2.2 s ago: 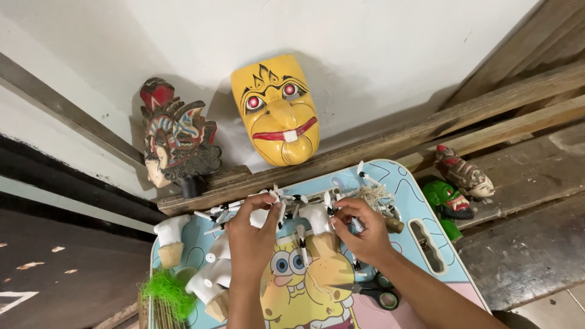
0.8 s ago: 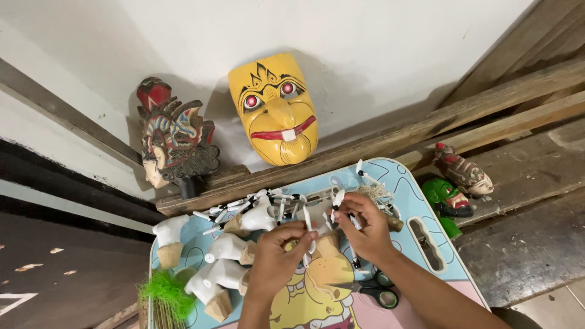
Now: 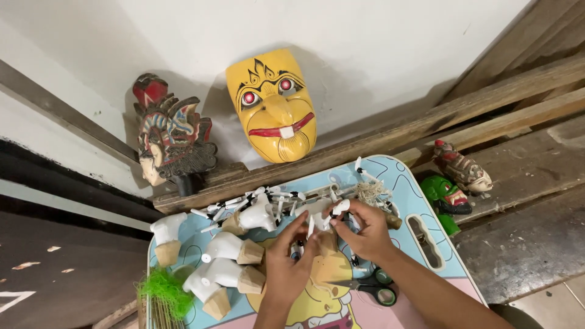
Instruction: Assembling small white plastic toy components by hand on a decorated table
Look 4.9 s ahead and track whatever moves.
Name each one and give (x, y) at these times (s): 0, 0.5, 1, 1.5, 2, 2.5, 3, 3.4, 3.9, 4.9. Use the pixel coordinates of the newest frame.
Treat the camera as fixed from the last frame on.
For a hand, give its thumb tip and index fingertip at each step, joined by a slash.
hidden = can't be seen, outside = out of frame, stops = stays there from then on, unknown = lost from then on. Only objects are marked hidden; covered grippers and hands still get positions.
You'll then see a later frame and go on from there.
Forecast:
white puppet forearm with hand and black band: (338, 210) (337, 211) (336, 211) (332, 215) (331, 217) (295, 220) (279, 219) (308, 220) (336, 226) (345, 240)
white puppet arm segment with black band: (309, 229) (311, 232) (311, 232) (307, 241) (301, 244) (299, 240) (296, 235) stops
left hand: (315, 237)/(305, 211) (313, 236)/(310, 218) (313, 235)/(317, 218) (322, 234)/(319, 224) (321, 233)/(318, 228) (295, 233)/(292, 226) (282, 235)/(278, 230) (306, 233)/(303, 224) (322, 238)/(316, 231) (281, 244)/(285, 239)
right hand: (332, 220)/(330, 215) (333, 221)/(333, 209) (333, 221)/(337, 213) (332, 224)/(338, 209) (329, 226)/(334, 211) (336, 221)/(335, 206) (320, 234)/(314, 224) (315, 241)/(315, 221) (320, 237)/(320, 226) (337, 242)/(340, 246)

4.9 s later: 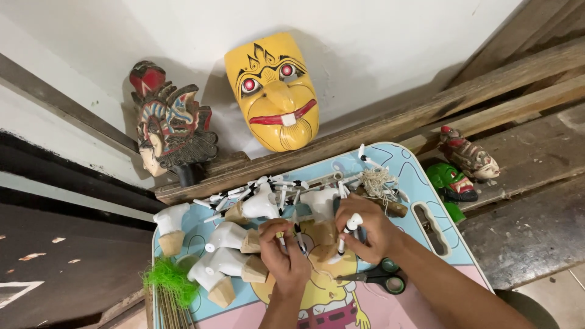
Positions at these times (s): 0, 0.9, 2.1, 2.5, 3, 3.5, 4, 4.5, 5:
left hand: (284, 234)/(288, 228) (291, 224)/(292, 214) stops

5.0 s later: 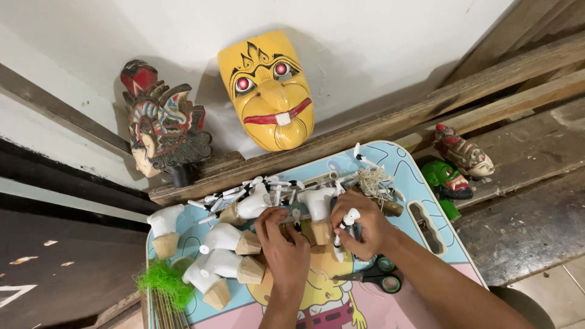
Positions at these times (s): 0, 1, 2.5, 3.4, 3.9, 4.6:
left hand: (283, 229)/(286, 213) (284, 221)/(281, 223) (286, 220)/(265, 227) (295, 219)/(288, 214) (321, 217)/(312, 209) (313, 217)/(309, 215)
right hand: (337, 226)/(338, 231) (335, 223)/(335, 227) (320, 224)/(314, 219) (329, 220)/(316, 211) (333, 218)/(320, 206) (334, 209)/(321, 207)

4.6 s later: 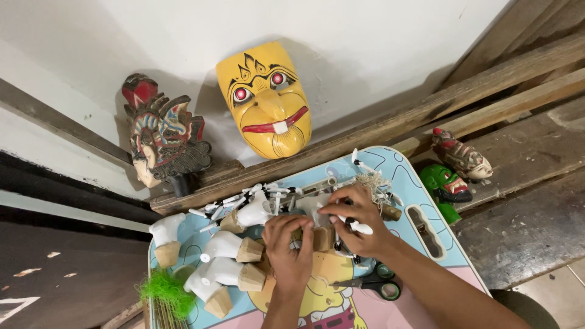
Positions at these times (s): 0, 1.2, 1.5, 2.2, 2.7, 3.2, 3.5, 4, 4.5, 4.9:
white puppet forearm with hand and black band: (352, 223) (337, 222) (336, 221) (330, 226) (325, 227) (320, 227) (309, 233) (295, 235) (292, 235) (288, 234)
left hand: (312, 222)/(308, 221) (301, 230)/(297, 239) (301, 227)/(299, 231) (308, 220)/(306, 220) (312, 222)/(312, 218) (316, 225)/(312, 221) (292, 231)/(296, 225) (316, 224)/(317, 221) (312, 222)/(315, 216) (305, 219)/(310, 218)
right hand: (332, 214)/(320, 212) (330, 225)/(321, 213) (328, 220)/(321, 216) (325, 227)/(316, 216) (323, 230)/(314, 211) (320, 232)/(312, 211) (326, 218)/(325, 208) (323, 221)/(320, 214) (319, 231)/(314, 222) (320, 219)/(318, 217)

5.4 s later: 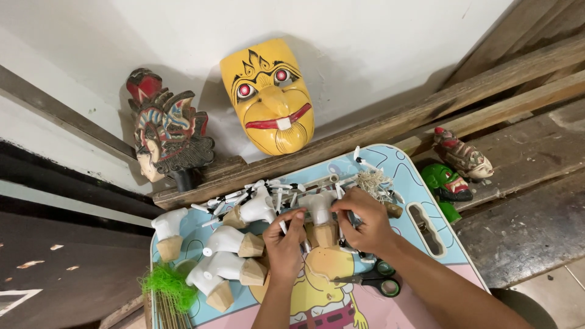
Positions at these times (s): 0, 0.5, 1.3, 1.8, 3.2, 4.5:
white puppet forearm with hand and black band: (286, 229) (287, 228) (295, 229) (296, 228) (315, 221) (317, 221)
left hand: (299, 215)/(304, 214) (297, 214)/(301, 217) (314, 218)/(314, 219) (313, 220)/(314, 221) (317, 224)/(314, 220) (320, 224)/(318, 218)
right hand: (340, 207)/(331, 211) (351, 207)/(343, 211) (319, 222)/(319, 214) (320, 222)/(321, 219) (329, 218)/(328, 219) (330, 216)/(328, 220)

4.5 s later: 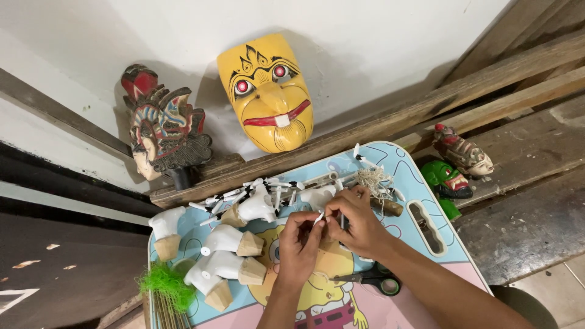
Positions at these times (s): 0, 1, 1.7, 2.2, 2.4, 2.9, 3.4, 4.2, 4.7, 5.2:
left hand: (320, 223)/(318, 217) (319, 221)/(317, 218) (320, 221)/(317, 219) (321, 222)/(319, 217) (322, 222)/(319, 216) (321, 222)/(311, 213) (325, 225)/(317, 210) (316, 219)/(317, 214) (309, 216)/(313, 213) (307, 215)/(309, 214)
right hand: (330, 215)/(328, 218) (327, 215)/(325, 215) (325, 215)/(327, 216) (327, 214)/(327, 216) (325, 217)/(325, 215) (324, 217)/(320, 210) (326, 219)/(323, 212) (322, 225)/(321, 211) (339, 208)/(332, 206) (348, 223)/(342, 210)

